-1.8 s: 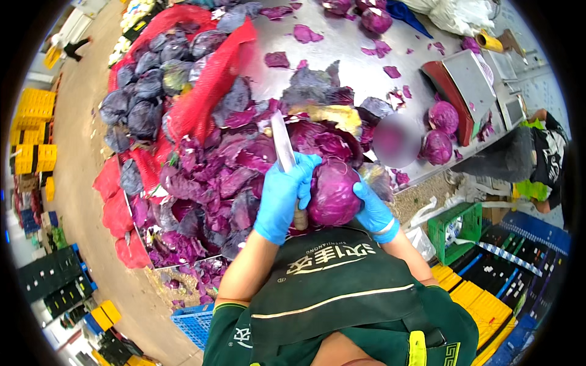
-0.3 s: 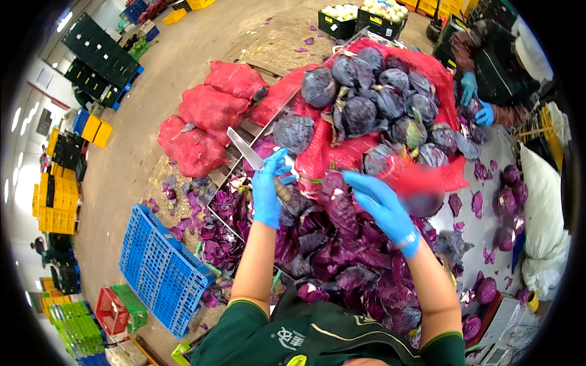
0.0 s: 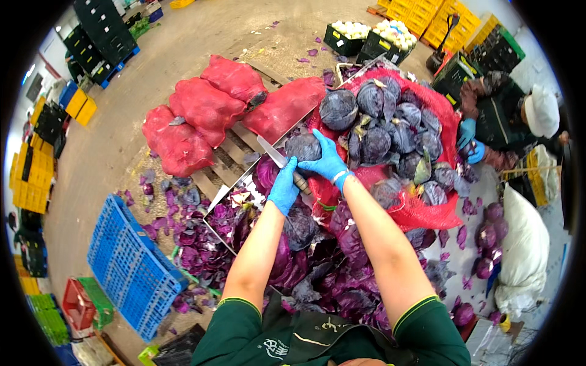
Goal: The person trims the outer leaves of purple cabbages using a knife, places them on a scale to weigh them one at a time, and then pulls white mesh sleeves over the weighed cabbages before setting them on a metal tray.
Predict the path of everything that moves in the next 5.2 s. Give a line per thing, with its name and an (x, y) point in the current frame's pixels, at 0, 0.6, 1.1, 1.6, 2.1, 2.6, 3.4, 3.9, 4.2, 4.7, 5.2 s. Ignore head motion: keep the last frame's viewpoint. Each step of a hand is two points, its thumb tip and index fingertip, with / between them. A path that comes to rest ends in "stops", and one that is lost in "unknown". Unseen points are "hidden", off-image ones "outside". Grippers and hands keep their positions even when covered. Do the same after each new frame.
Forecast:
knife: (280, 160) (392, 254) (377, 306) (376, 275) (381, 281) (386, 283) (372, 305) (373, 278) (381, 289) (393, 276) (387, 286)
purple cabbage: (303, 149) (419, 303) (394, 303) (399, 311) (389, 308) (400, 313) (392, 309) (398, 321) (392, 304) (391, 307) (403, 304)
left hand: (292, 159)/(298, 160) (389, 277)/(394, 260) (359, 307)/(362, 304) (365, 279)/(359, 276) (380, 300)/(375, 290) (388, 300)/(378, 298) (360, 302)/(359, 299) (373, 299)/(362, 299) (383, 301)/(383, 281) (387, 281)/(383, 276) (389, 304)/(388, 281)
right hand: (298, 167)/(316, 128) (412, 314)/(437, 283) (379, 308)/(405, 293) (391, 319)/(408, 297) (414, 301)/(436, 280) (380, 326)/(420, 300) (369, 316)/(405, 297) (374, 332)/(410, 305) (368, 318)/(411, 291) (366, 311)/(408, 295) (388, 316)/(419, 289)

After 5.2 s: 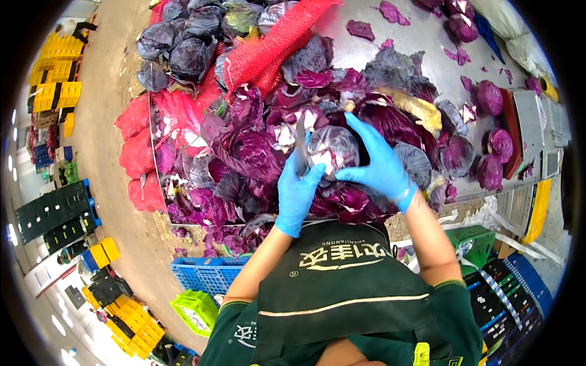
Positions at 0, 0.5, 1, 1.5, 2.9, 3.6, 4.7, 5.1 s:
knife: (301, 146) (334, 138) (267, 105) (305, 180) (290, 164) (317, 142) (292, 124) (308, 158)
purple cabbage: (332, 152) (334, 155) (338, 161) (322, 160) (327, 158) (318, 156) (319, 149) (309, 153)
left hand: (324, 162)/(303, 138) (326, 146)/(325, 129) (278, 116)/(284, 128) (312, 180)/(294, 141) (294, 180)/(293, 167) (310, 156)/(292, 128) (310, 141)/(300, 128) (304, 167)/(281, 125)
right hand: (338, 175)/(351, 114) (318, 177)/(356, 127) (349, 184)/(328, 128) (310, 188)/(352, 129) (326, 185)/(354, 133) (305, 175)/(328, 130) (306, 182)/(349, 139) (303, 178)/(331, 130)

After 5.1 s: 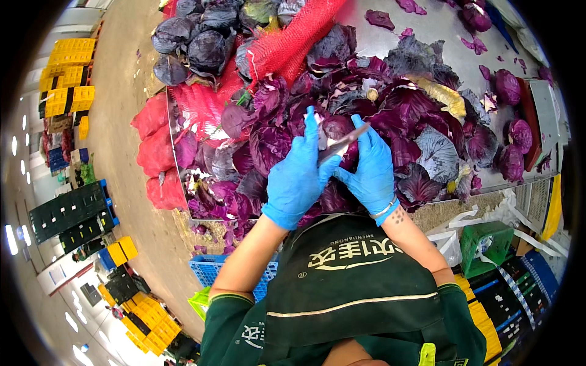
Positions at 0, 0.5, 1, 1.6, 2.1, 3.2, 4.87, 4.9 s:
knife: (337, 146) (318, 118) (317, 135) (315, 158) (352, 147) (312, 114) (383, 227) (378, 209)
purple cabbage: (337, 142) (337, 141) (332, 144) (337, 143) (351, 144) (345, 145) (402, 228) (398, 222)
left hand: (333, 157)/(307, 113) (326, 121)/(313, 114) (326, 150)/(304, 122) (321, 151)/(311, 136) (340, 154)/(348, 112) (324, 124)/(337, 123) (360, 229)/(373, 215) (363, 228)/(374, 216)
right hand: (330, 169)/(359, 117) (332, 170)/(356, 116) (334, 168)/(360, 113) (336, 170)/(360, 114) (334, 173)/(359, 114) (349, 166)/(354, 112) (460, 187)/(413, 142) (457, 176)/(410, 141)

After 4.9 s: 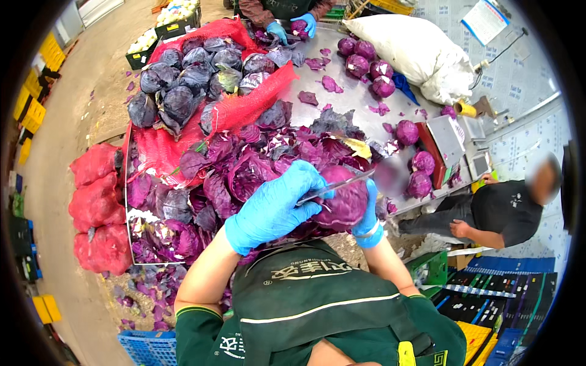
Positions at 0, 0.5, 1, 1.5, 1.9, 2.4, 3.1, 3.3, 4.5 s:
knife: (325, 189) (342, 161) (320, 155) (300, 151) (306, 135) (317, 184) (130, 123) (140, 91) (283, 191)
purple cabbage: (340, 197) (353, 147) (368, 139) (332, 155) (346, 145) (408, 179) (414, 171) stops
purple cabbage: (158, 78) (158, 78) (158, 78) (158, 78) (158, 78) (158, 78) (158, 78) (159, 77) (300, 175)
left hand: (317, 209)/(324, 193) (338, 172)/(344, 145) (323, 192)/(318, 173) (306, 161)/(293, 146) (329, 151)/(313, 130) (331, 203)/(336, 206) (143, 117)/(154, 116) (151, 89)/(148, 92) (273, 207)/(267, 205)
right hand: (371, 178)/(334, 172) (381, 144)/(339, 139) (393, 148)/(371, 133) (358, 151)/(325, 150) (377, 147)/(342, 140) (415, 178)/(408, 175) (187, 99)/(189, 76) (161, 84)/(162, 51) (293, 203)/(313, 158)

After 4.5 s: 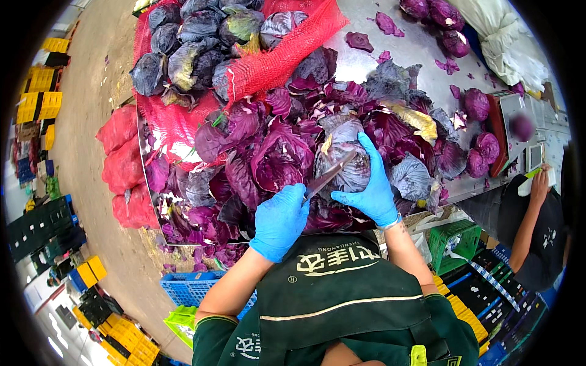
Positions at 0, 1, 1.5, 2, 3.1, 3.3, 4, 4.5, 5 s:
knife: (322, 179) (301, 152) (278, 162) (304, 164) (305, 160) (333, 173) (302, 107) (307, 148) (310, 149)
purple cabbage: (344, 160) (370, 170) (322, 158) (335, 156) (345, 163) (341, 162) (340, 168) (348, 167) (394, 159)
left hand: (308, 199)/(301, 198) (303, 161)/(299, 160) (300, 175)/(299, 171) (310, 180)/(302, 163) (325, 168)/(320, 152) (336, 181)/(314, 141) (297, 117)/(286, 114) (320, 155)/(323, 151) (315, 161)/(316, 149)
right hand: (332, 197)/(364, 136) (379, 202)/(381, 136) (344, 95)/(341, 48) (334, 183)/(355, 123) (340, 196)/(374, 135) (330, 191)/(367, 134) (334, 195)/(367, 144) (349, 194)/(343, 145) (436, 157)/(399, 126)

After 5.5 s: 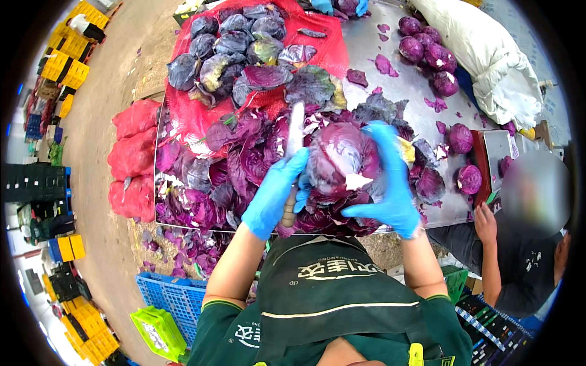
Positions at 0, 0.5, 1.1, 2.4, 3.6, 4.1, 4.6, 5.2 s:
knife: (294, 146) (319, 180) hidden (318, 130) (288, 153) (306, 163) (320, 203) (254, 180)
purple cabbage: (342, 161) (318, 163) (317, 162) (335, 173) (348, 179) (364, 188) (452, 201) (462, 185)
left hand: (302, 147)/(305, 172) (318, 188)/(299, 155) (309, 165)/(297, 152) (306, 137)/(301, 135) (304, 151)/(316, 145) (335, 184)/(328, 155) (330, 214)/(345, 218) (269, 191)/(286, 190)
right hand: (344, 210)/(371, 130) (310, 193)/(333, 143) (306, 193)/(332, 148) (337, 209)/(345, 160) (382, 153)/(338, 153) (408, 180)/(360, 160) (421, 203)/(441, 191) (328, 113)/(316, 99)

